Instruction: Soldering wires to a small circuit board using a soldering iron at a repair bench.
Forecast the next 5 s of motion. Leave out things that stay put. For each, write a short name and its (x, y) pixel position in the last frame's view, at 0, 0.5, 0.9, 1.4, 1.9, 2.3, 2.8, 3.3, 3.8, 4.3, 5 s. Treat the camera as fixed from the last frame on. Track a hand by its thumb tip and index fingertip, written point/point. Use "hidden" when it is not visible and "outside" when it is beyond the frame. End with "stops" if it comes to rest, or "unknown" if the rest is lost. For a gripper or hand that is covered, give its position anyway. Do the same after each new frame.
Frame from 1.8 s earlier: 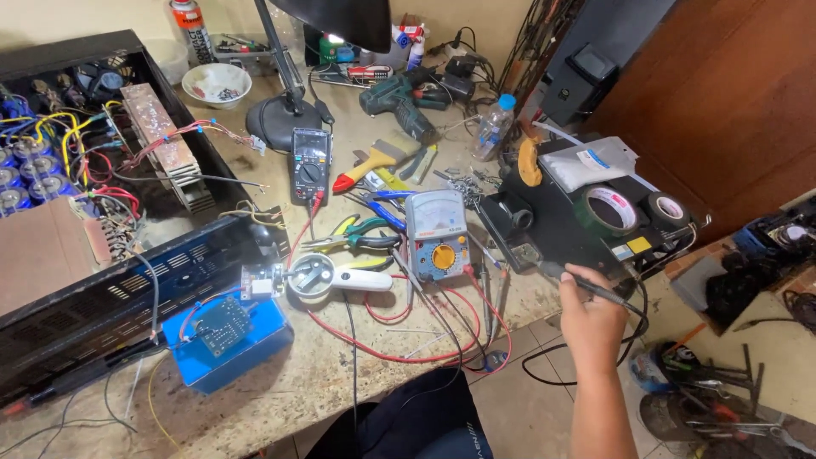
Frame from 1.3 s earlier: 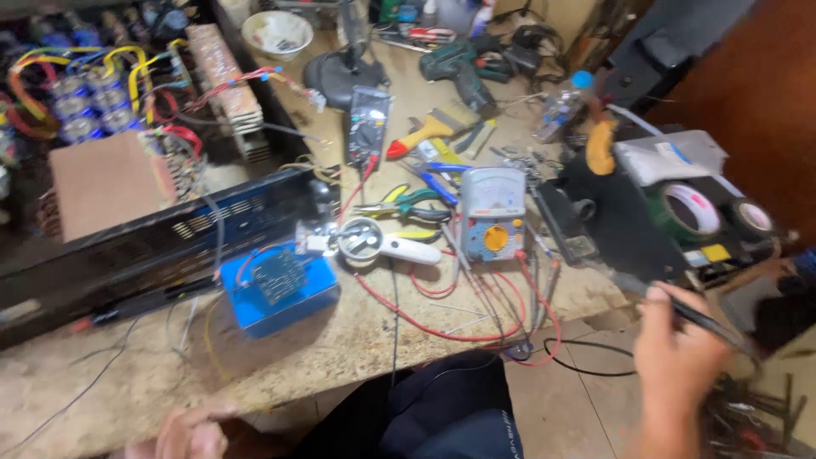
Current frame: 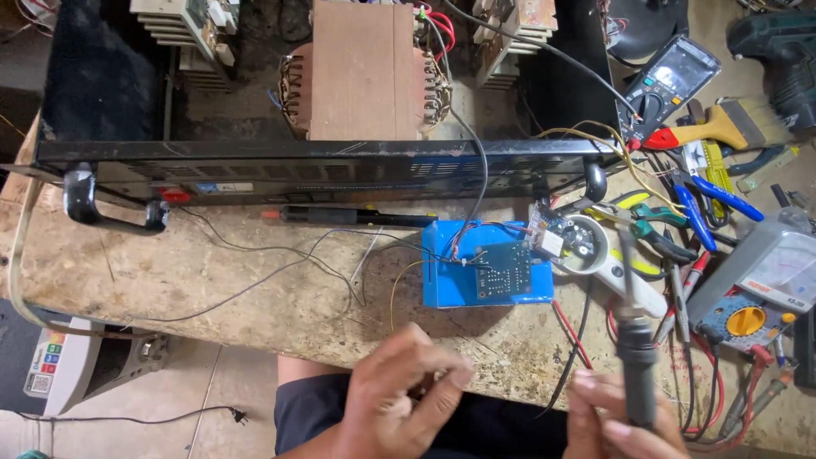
soldering iron: (636, 351) (680, 369) (645, 342) (614, 324) (602, 315) (602, 315) (603, 315) (601, 318) (601, 316) (609, 318) (739, 401)
left hand: (470, 375)/(471, 369) (440, 293)/(437, 281) (448, 291)/(441, 295) (453, 284)/(444, 288) (452, 280)/(443, 284) (452, 280)/(443, 284) (452, 278)/(445, 282) (453, 282)/(447, 283) (456, 282)/(449, 281) (454, 282)/(447, 281) (456, 345)/(446, 333)
right hand: (565, 410)/(591, 418) (772, 454)/(748, 412) (749, 360)/(712, 335) (704, 338)/(687, 320) (684, 326)/(670, 307) (684, 328)/(667, 311) (687, 335)/(670, 312) (682, 331)/(665, 314) (682, 330)/(663, 313) (694, 336)/(676, 315) (719, 399)/(684, 359)

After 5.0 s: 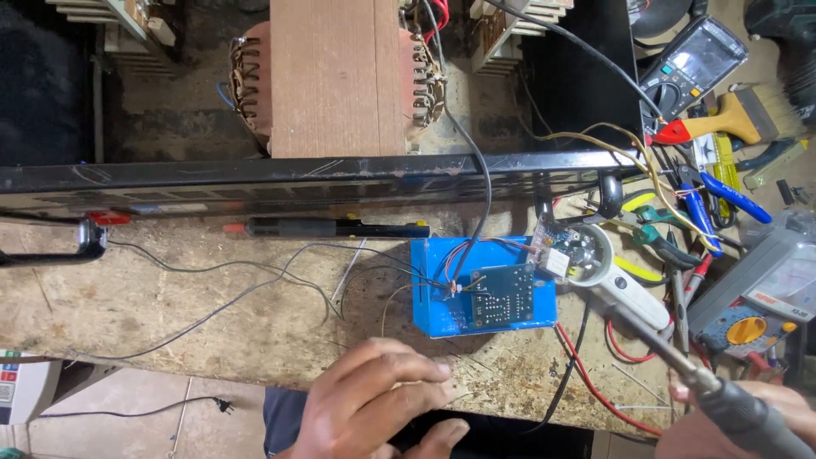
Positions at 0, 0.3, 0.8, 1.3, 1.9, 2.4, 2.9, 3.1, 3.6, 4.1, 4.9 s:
soldering iron: (737, 411) (657, 321) (634, 301) (650, 290) (593, 299) (598, 286) (680, 360) (716, 372) (663, 378) (647, 378) (669, 377)
short piece of solder wire: hidden hidden hidden hidden hidden hidden hidden hidden (443, 363) (460, 332) hidden
left hand: (460, 407)/(447, 386) (386, 296)/(435, 279) (469, 277)/(484, 276) (484, 289)/(495, 284) (473, 313)/(489, 300) (461, 320)/(467, 314) (434, 336)/(427, 310) (474, 365)/(461, 344) (419, 361)/(425, 354) (437, 320)/(451, 305) (467, 311)/(455, 310)
right hand: (717, 407)/(683, 365) (627, 374)/(637, 315) (523, 347)/(607, 362) (529, 336)/(629, 361) (499, 338)/(574, 371) (504, 328)/(575, 358) (691, 388)/(636, 336) (726, 439)/(761, 392) (740, 450)/(709, 380) (695, 420)/(681, 374) (715, 411)/(699, 370)

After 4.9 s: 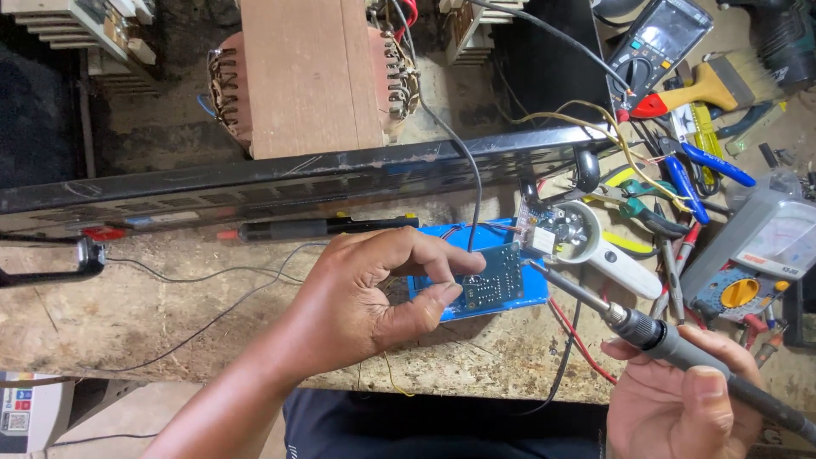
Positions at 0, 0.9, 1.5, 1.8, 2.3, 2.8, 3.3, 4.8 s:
soldering iron: (660, 343) (617, 335) (611, 333) (612, 333) (702, 356) (645, 307) (612, 283) (620, 273)
small dark green circuit board: (492, 277) (494, 277) (494, 276) (493, 276) (495, 277) (502, 276) (502, 276) (510, 263)
short piece of solder wire: hidden (470, 282) (470, 282) (471, 281) (475, 293) (454, 316) (257, 234) (257, 234)
gray audio cable: (468, 153) (468, 153) (468, 153) (468, 153) (468, 153) (468, 153) (468, 153) (442, 158)
left hand: (451, 292)/(439, 292) (460, 294)/(445, 294) (458, 292)/(446, 296) (460, 290)/(445, 297) (461, 301)/(447, 302) (439, 316)/(431, 317) (444, 240)/(472, 225) (454, 262)/(475, 258)
right hand: (705, 371)/(690, 334) (663, 358)/(643, 328) (658, 356)/(636, 323) (659, 355)/(637, 323) (747, 407)/(735, 345) (615, 335)/(605, 299) (506, 325)/(585, 324) (512, 309)/(595, 310)

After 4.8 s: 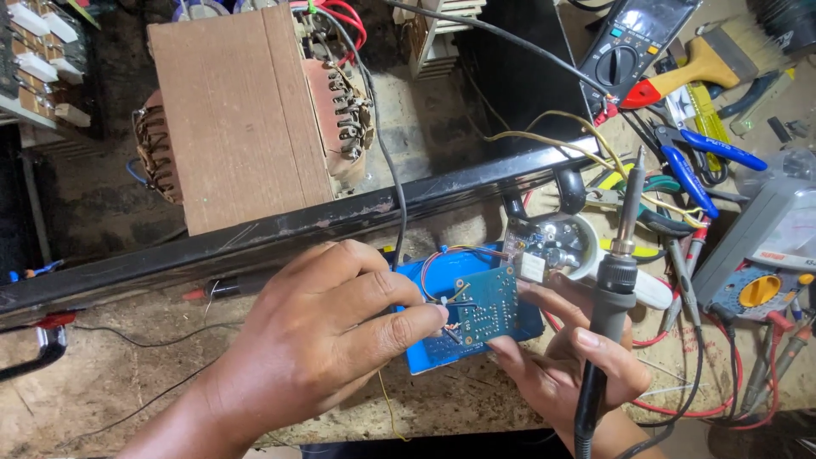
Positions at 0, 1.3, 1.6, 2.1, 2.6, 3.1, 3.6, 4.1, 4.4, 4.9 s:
soldering iron: (613, 301) (621, 330) (605, 329) (594, 316) (592, 307) (602, 310) (597, 309) (595, 312) (595, 309) (612, 328)
small dark green circuit board: (485, 307) (470, 304) (463, 309) (466, 305) (469, 304) (477, 306) (481, 307) (477, 304) stops
left hand: (414, 324)/(438, 315) (415, 318)/(420, 305) (409, 313)/(417, 308) (405, 317)/(425, 313) (408, 327)/(428, 317) (424, 342)/(434, 322) (425, 339)/(437, 321) (420, 333)/(434, 317) (419, 327)/(433, 310) (418, 323)/(432, 302)
right hand: (499, 345)/(587, 349) (503, 365)/(591, 385) (504, 356)/(584, 371) (497, 346)/(571, 366) (487, 344)/(567, 360) (483, 340)/(573, 362) (489, 342)/(570, 354) (483, 340)/(570, 353) (483, 338)/(568, 357) (509, 346)/(561, 380)

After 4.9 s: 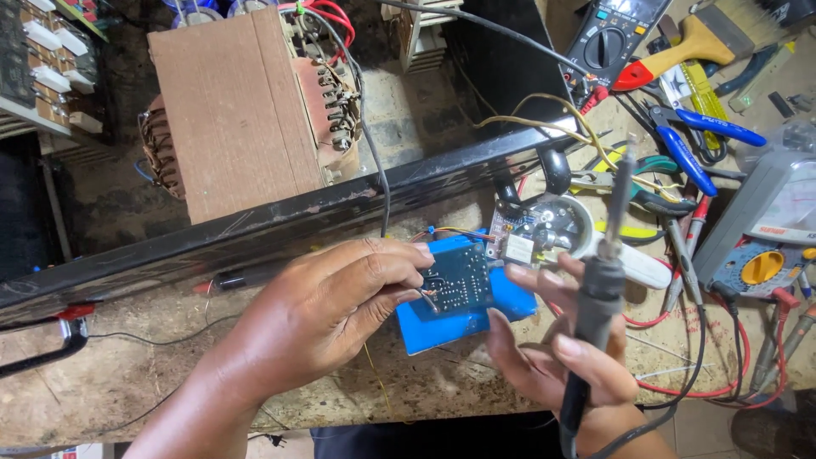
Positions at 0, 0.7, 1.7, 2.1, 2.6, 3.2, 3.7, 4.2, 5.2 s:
soldering iron: (598, 303) (594, 314) (590, 299) (593, 290) (595, 292) (603, 303) (587, 310) (592, 316) (722, 374)
small dark green circuit board: (456, 282) (458, 281) (452, 278) (459, 276) (459, 273) (463, 281) (454, 279) (438, 281) (447, 275)
left hand: (406, 301)/(418, 281) (407, 304)/(419, 284) (407, 318)/(414, 300) (415, 314)/(427, 285) (411, 313)/(418, 292) (412, 322)/(419, 308) (407, 316)/(417, 291) (378, 292)/(406, 287) (386, 286)/(408, 282)
right hand: (501, 326)/(547, 354) (494, 316)/(560, 356) (498, 313)/(557, 338) (485, 312)/(559, 338) (505, 303)/(561, 329) (506, 309)/(571, 340) (491, 319)/(557, 350) (499, 312)/(537, 311) (690, 383)/(677, 350)

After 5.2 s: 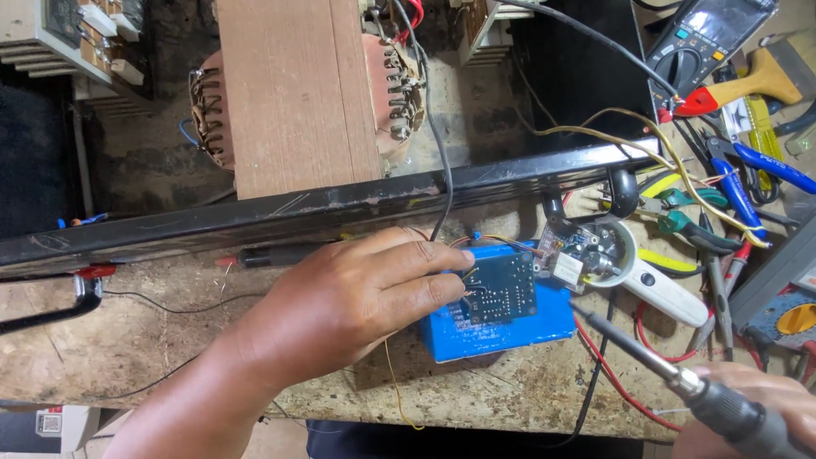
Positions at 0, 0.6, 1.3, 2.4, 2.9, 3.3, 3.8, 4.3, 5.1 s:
soldering iron: (752, 425) (632, 365) (619, 351) (618, 350) (615, 349) (702, 386) (687, 340) (613, 310) (608, 307)
right hand: (716, 429)/(705, 392) (705, 379)/(678, 340) (687, 369)/(667, 330) (687, 371)/(668, 332) (686, 368)/(667, 332) (766, 436)/(737, 364) (698, 360)/(607, 329) (509, 339)/(591, 350) (511, 334)/(588, 348)

